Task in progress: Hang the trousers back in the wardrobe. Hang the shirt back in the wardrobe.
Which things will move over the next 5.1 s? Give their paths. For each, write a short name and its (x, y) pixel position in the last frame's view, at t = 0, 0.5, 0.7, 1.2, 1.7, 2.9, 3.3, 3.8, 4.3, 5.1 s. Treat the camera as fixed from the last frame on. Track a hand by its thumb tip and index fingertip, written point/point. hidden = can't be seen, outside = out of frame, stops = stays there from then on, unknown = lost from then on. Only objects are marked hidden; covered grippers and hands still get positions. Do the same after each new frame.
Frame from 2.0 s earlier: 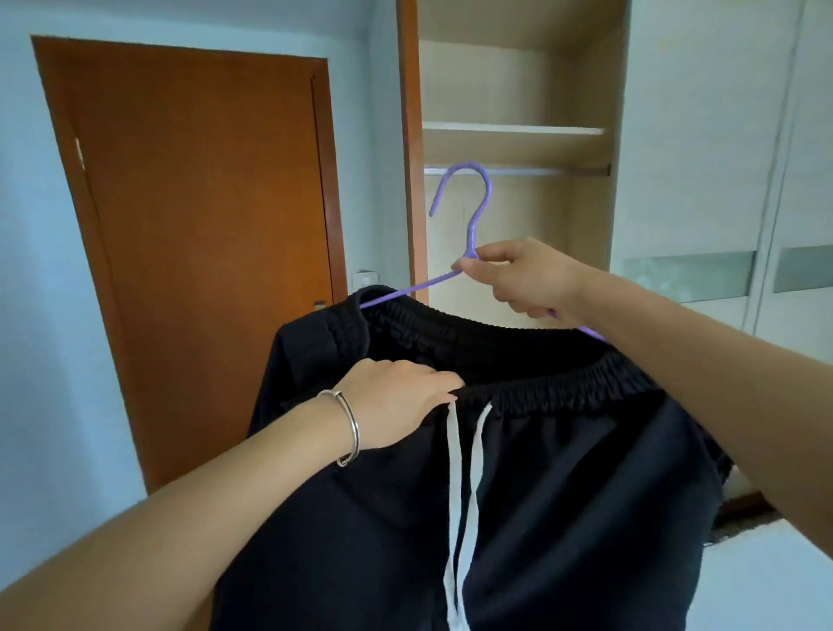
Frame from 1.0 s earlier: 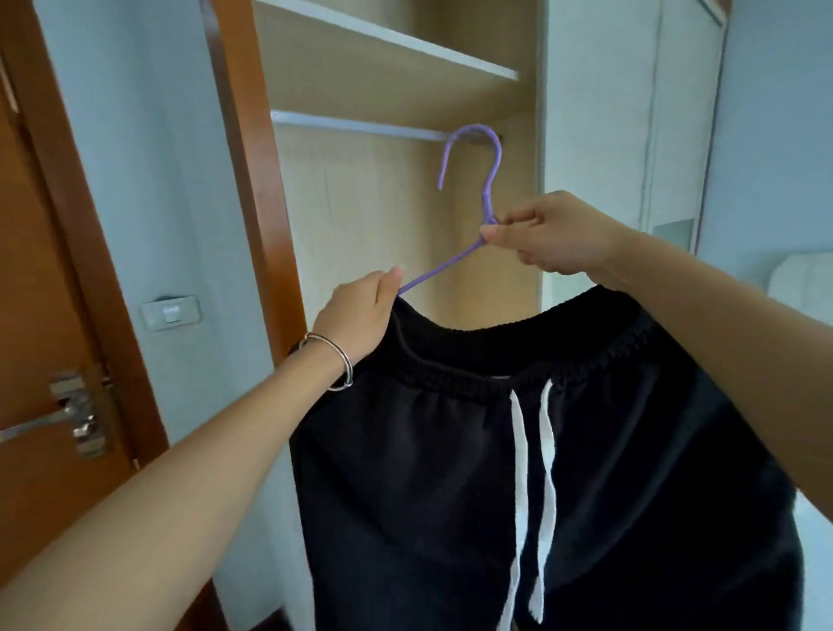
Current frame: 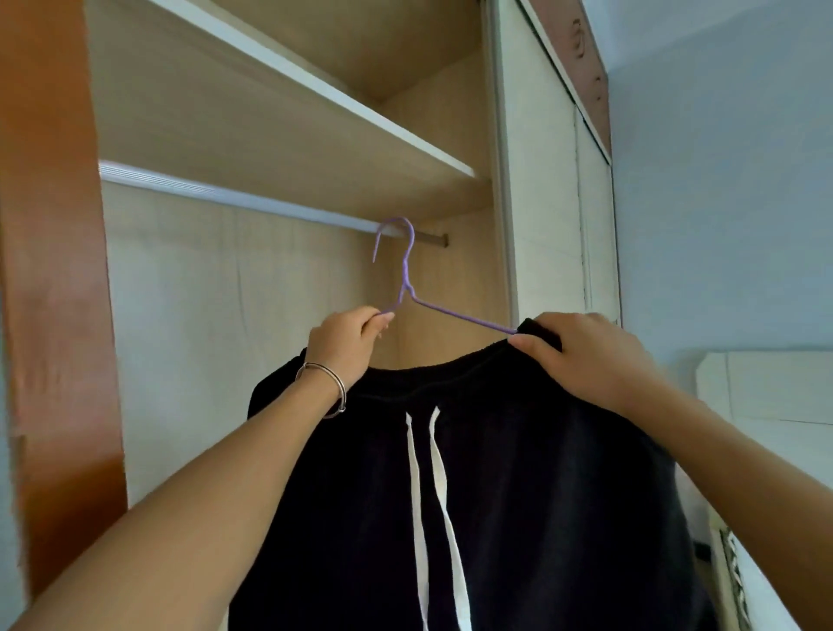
black drawstring trousers on purple hanger: (462, 507) (366, 361) (299, 349) (216, 350) (201, 422) (121, 482) (113, 471) (125, 465) (120, 505) outside
left hand: (388, 309)/(386, 326) (335, 248)/(344, 257) (281, 236)/(291, 233) (194, 229)/(202, 231) (185, 268)/(193, 272) outside outside outside outside outside
right hand: (508, 326)/(522, 344) (359, 255)/(369, 264) (315, 252)/(303, 250) (244, 257)/(210, 232) (218, 323)/(206, 278) outside (168, 610)/outside (170, 629)/outside outside outside

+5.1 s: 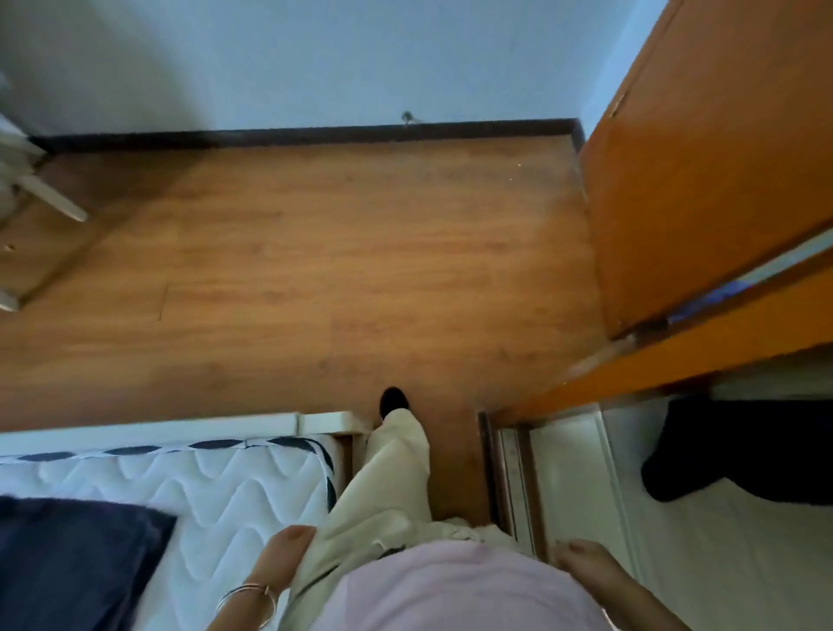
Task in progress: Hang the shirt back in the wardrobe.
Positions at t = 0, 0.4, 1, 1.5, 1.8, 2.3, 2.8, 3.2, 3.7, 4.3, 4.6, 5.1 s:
left hand: (318, 534)/(325, 550) (279, 397)/(280, 396) (229, 302)/(237, 301) (224, 341)/(216, 326) (31, 352)/(46, 362) outside outside outside outside outside outside outside
right hand: (559, 559)/(559, 576) (453, 279)/(448, 284) (367, 156)/(373, 165) (147, 170)/(151, 175) (29, 191)/(34, 197) outside outside outside outside outside outside outside

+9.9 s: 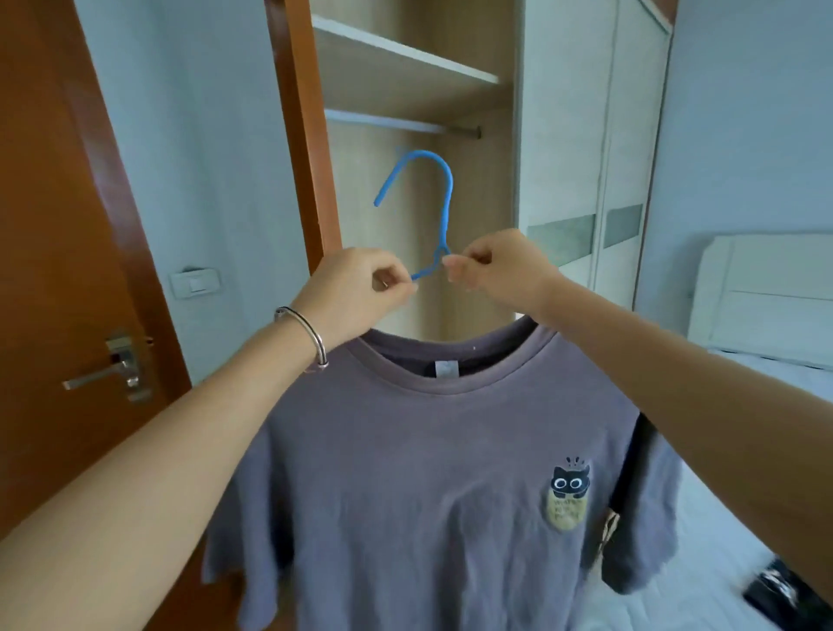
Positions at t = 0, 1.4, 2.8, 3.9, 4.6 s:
grey cat-print T-shirt on blue hanger: (442, 520) (473, 288) (455, 212) (456, 237) hidden
left hand: (415, 281)/(411, 283) (455, 193)/(455, 194) (451, 151)/(454, 154) (471, 273)/(477, 271) (519, 489)/(522, 486)
right hand: (443, 255)/(457, 286) (496, 219)/(499, 228) (469, 158)/(471, 167) (496, 259)/(491, 256) (542, 621)/(540, 624)

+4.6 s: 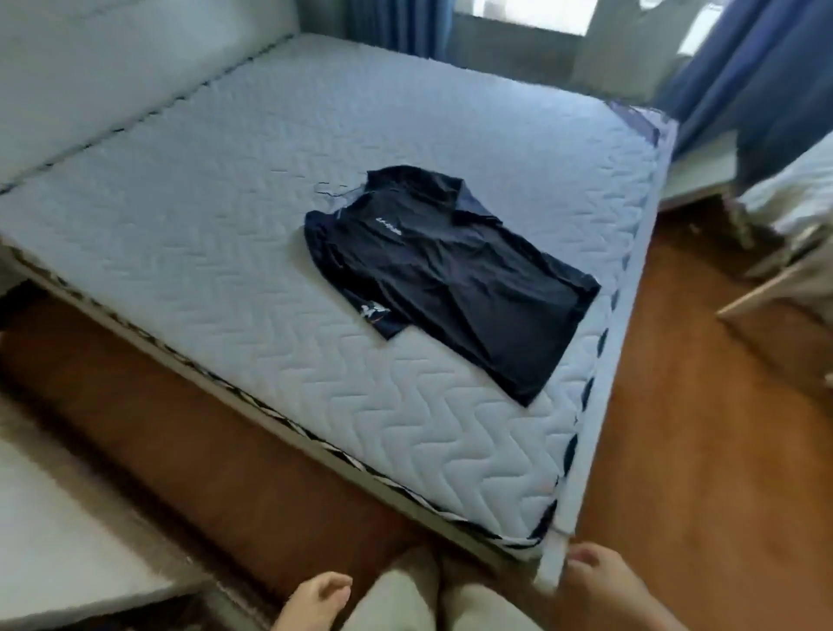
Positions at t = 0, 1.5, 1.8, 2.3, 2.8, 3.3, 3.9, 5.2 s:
black Li-Ning T-shirt on blue hanger: (462, 273) (462, 273) (462, 273) (462, 273) (462, 273) (462, 273) (462, 273) (511, 165)
left hand: (343, 608)/(348, 603) (667, 507)/(670, 513) (648, 377)/(645, 380) (661, 366)/(668, 370) (620, 357)/(612, 365) (485, 286)/(467, 293) (400, 247)/(382, 248) (494, 75)/(474, 73)
right hand: (559, 572)/(557, 574) outside outside (783, 296)/(773, 301) (660, 253)/(655, 261) (540, 232)/(544, 239) (387, 193)/(378, 188) (444, 70)/(452, 66)

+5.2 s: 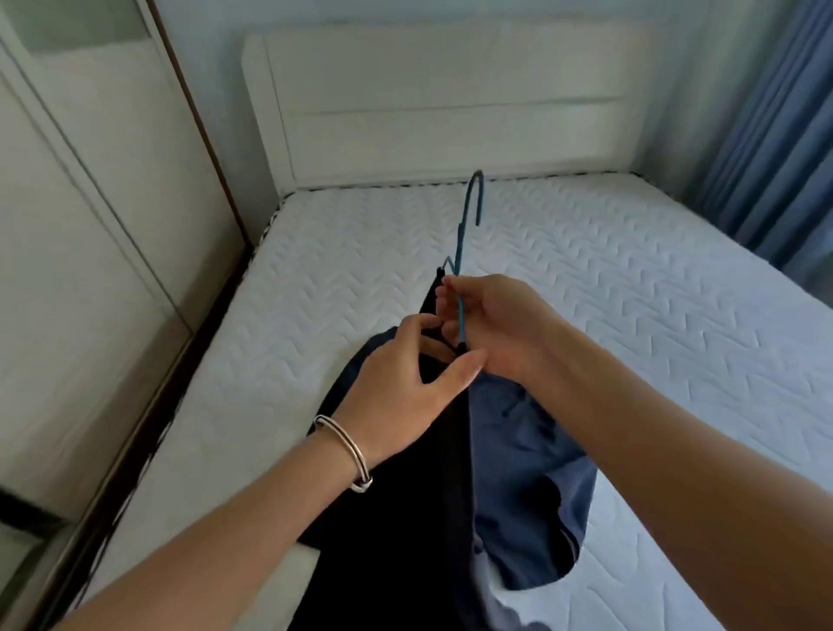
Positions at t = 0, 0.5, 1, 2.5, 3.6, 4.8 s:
black Li-Ning T-shirt on blue hanger: (423, 533) hidden hidden hidden hidden outside

